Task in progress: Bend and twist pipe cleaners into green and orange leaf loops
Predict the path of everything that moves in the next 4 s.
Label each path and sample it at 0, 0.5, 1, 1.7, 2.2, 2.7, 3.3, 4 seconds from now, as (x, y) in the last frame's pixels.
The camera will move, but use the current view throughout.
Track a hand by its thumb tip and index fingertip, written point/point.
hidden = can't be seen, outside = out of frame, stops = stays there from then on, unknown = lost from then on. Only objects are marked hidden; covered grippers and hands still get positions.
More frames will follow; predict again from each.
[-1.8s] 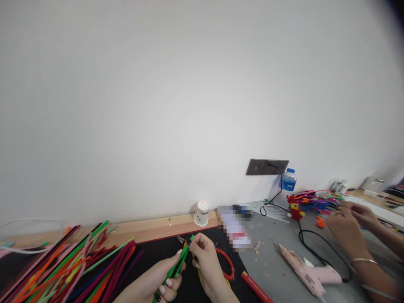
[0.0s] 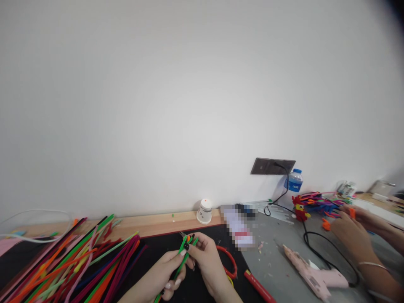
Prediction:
left hand: (187, 246)/(192, 263) (184, 247)/(192, 264) (187, 248)/(193, 266) (186, 247)/(191, 267) (187, 252)/(192, 265) (187, 252)/(192, 265) (188, 256)/(192, 273) (184, 250)/(187, 273)
right hand: (187, 243)/(187, 243) (185, 246)/(190, 247) (187, 247)/(189, 247) (189, 241)/(190, 245) (192, 239)/(194, 242) (194, 237)/(195, 242) (195, 237)/(196, 249) (196, 234)/(194, 247)

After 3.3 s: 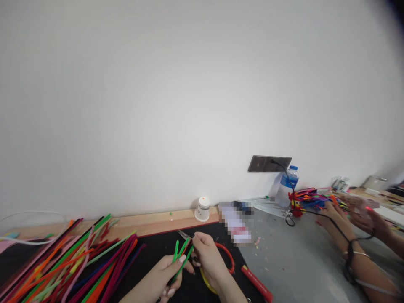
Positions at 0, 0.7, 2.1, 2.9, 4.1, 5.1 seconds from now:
left hand: (186, 253)/(190, 270) (182, 248)/(185, 270) (185, 247)/(186, 258) (186, 250)/(188, 263) (183, 250)/(184, 263) (186, 253)/(190, 269)
right hand: (192, 235)/(194, 247) (194, 232)/(192, 245) (184, 243)/(188, 251) (187, 241)/(188, 248) (186, 247)/(190, 249) (186, 244)/(186, 251)

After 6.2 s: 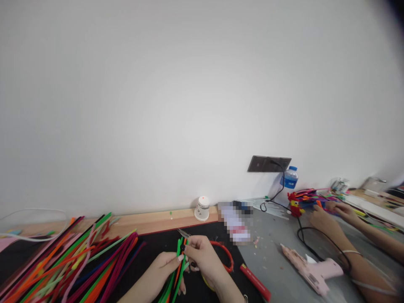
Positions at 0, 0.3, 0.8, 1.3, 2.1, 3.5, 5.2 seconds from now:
bundle of green, orange and black pipe cleaners: (177, 273) (177, 274) (177, 272) (171, 268) (175, 269) (174, 248) hidden
left hand: (185, 253)/(188, 270) (187, 260)/(188, 278) (189, 257)/(185, 273) (184, 247)/(184, 262) (185, 253)/(186, 270) (174, 230)/(171, 261) unknown
right hand: (183, 248)/(185, 254) (182, 250)/(185, 256) (182, 243)/(181, 251) (182, 251)/(185, 250) (190, 235)/(191, 240) (205, 227)/(202, 231) (170, 275)/(164, 248)

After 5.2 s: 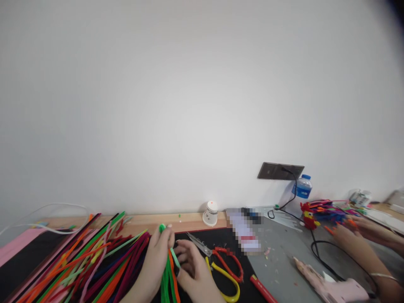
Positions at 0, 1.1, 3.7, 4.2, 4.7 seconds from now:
bundle of green, orange and black pipe cleaners: hidden (188, 254) (187, 238) (189, 246) (185, 243)
scissors with red and yellow handles: (214, 260) (214, 260) hidden hidden (209, 271)
right hand: (181, 278)/(176, 250) (190, 259)/(192, 287) unknown

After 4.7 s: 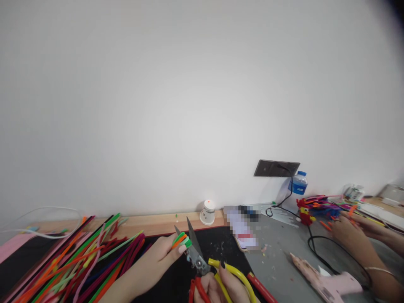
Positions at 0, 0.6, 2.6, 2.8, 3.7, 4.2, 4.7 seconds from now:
bundle of green, orange and black pipe cleaners: (179, 243) (182, 241) (130, 261) (128, 260) (120, 264) stops
scissors with red and yellow handles: (205, 271) (201, 269) (208, 251) stops
left hand: (185, 244)/(186, 250) (180, 237)/(184, 250) (137, 260)/(137, 242) (125, 259)/(137, 241) unknown
right hand: (224, 259)/outside (220, 264)/outside (216, 261)/(215, 258) (215, 261)/(214, 256) (215, 257)/(211, 252) stops

